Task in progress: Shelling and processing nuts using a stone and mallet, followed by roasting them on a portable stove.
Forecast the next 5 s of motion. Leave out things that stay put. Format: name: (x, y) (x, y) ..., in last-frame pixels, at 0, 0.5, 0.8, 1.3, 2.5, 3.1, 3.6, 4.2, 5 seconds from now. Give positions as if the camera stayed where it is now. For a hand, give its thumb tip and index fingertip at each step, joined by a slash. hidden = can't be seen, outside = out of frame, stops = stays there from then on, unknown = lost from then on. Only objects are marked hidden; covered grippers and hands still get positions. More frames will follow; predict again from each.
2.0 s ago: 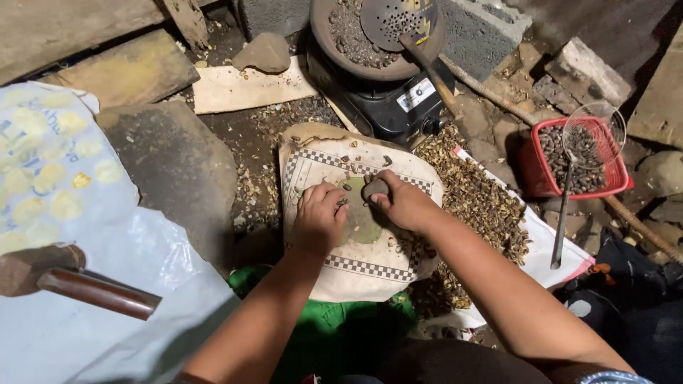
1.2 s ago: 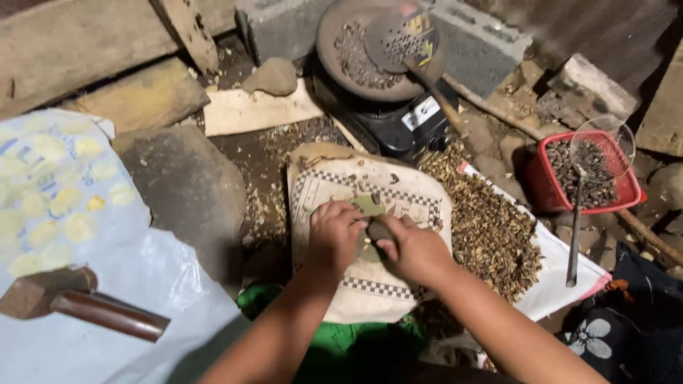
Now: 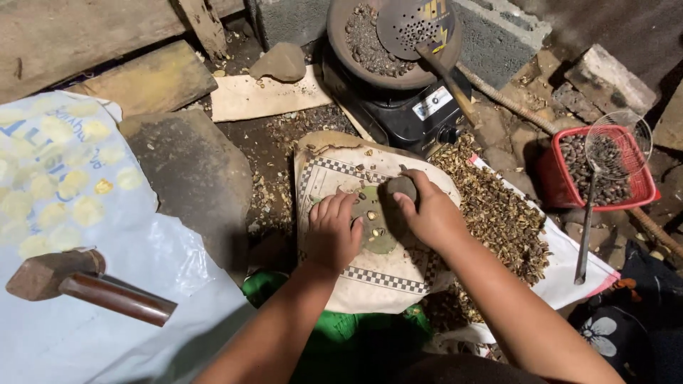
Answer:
round grey stone: (401, 189) (430, 167) (412, 164) (406, 164) (386, 187) (373, 194) (368, 191) (374, 190) (364, 191)
left hand: (359, 219)/(354, 192) (353, 220)/(352, 191) (353, 217)/(352, 189) (365, 207)/(364, 193) (352, 209)/(351, 194) (359, 212)/(356, 197) (350, 204)/(348, 193) (344, 207)/(349, 194) (338, 209)/(340, 194)
right hand: (399, 194)/(410, 171) (424, 173)/(438, 153) (407, 171)/(418, 151) (405, 172)/(412, 155) (384, 195)/(387, 173) (377, 208)/(377, 181) (375, 205)/(376, 182) (374, 201)/(375, 177) (368, 202)/(367, 176)

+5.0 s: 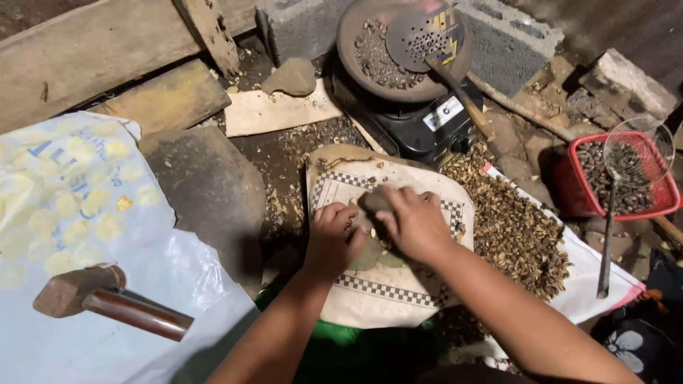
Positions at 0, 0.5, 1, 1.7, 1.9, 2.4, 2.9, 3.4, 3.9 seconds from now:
round grey stone: (376, 203) (390, 215) (376, 195) (389, 208) (367, 215) (383, 189) (375, 197) (419, 183) (423, 192)
left hand: (350, 222)/(352, 206) (362, 211)/(362, 205) (349, 211)/(351, 205) (370, 217)/(367, 211) (345, 209)/(354, 196) (340, 214)/(353, 195) (359, 216)/(359, 199) (361, 235)/(365, 221) (379, 303)/(383, 290)
right hand: (380, 214)/(379, 188) (390, 228)/(388, 202) (378, 207)/(380, 182) (389, 222)/(392, 197) (374, 222)/(373, 195) (383, 202)/(387, 175) (380, 210)/(380, 189) (428, 219)/(421, 197) (427, 238)/(425, 231)

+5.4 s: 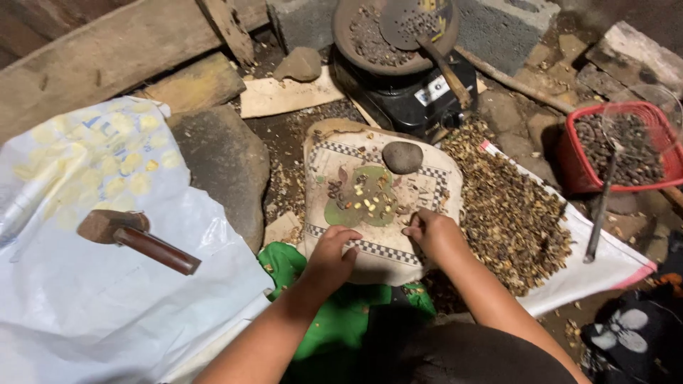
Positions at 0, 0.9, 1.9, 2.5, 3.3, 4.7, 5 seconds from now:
handful of pale shelled nut kernels: (366, 202) (366, 202) (366, 202) (366, 202) (366, 202) hidden (343, 232)
left hand: (357, 251)/(360, 238) (361, 237)/(367, 229) (370, 234)/(373, 234) (376, 248)/(375, 239) (355, 229)/(362, 234) (336, 197)/(346, 199) (343, 212)/(358, 213)
right hand: (407, 231)/(414, 227) (405, 227)/(406, 218) (378, 232)/(377, 236) (380, 235)/(372, 239) (397, 208)/(395, 203) (376, 210)/(373, 202) (358, 210)/(359, 205)

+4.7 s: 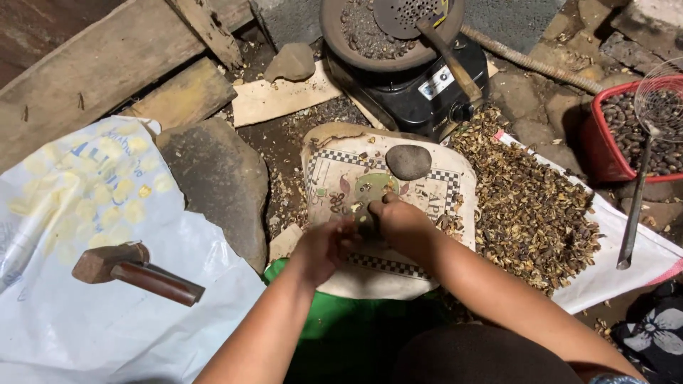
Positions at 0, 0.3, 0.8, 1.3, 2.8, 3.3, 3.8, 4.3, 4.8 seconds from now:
brown short-handled mallet: (121, 266) (121, 266) (121, 266) (121, 266) (165, 169) (152, 160) (164, 178) (164, 183) (95, 194)
handful of pale shelled nut kernels: hidden (348, 251) (191, 266) outside hidden outside stops
left hand: (337, 216)/(348, 217) (346, 230)/(362, 230) (338, 229)/(345, 228) (5, 250)/(37, 241) (78, 255)/(77, 243) (149, 214)/(144, 198) (88, 267)/(41, 250) (71, 261)/(61, 256) (130, 236)/(125, 232)
right hand: (381, 224)/(378, 216) (362, 231)/(362, 225) (355, 240)/(344, 210) (137, 299)/(149, 257) (148, 197)/(173, 178) (123, 200)/(148, 191) (148, 202)/(173, 186) (147, 203)/(174, 186) (65, 228)/(82, 216)

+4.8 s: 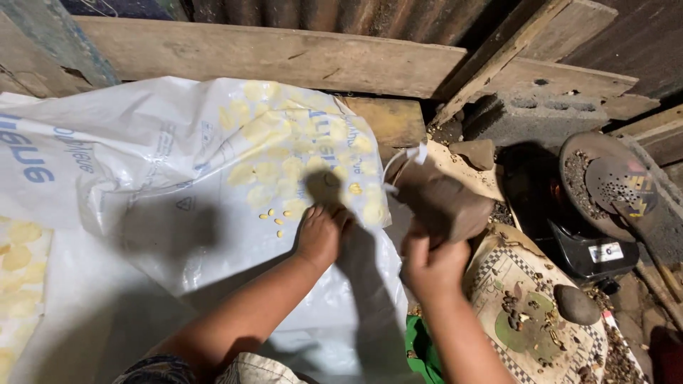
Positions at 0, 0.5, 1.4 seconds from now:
brown short-handled mallet: (443, 208) (384, 203) (365, 222)
left hand: (345, 224)/(342, 216) (289, 220)/(288, 213) (293, 232)/(266, 196)
right hand: (416, 224)/(417, 217) (372, 229)/(390, 222) (359, 239)/(380, 228)

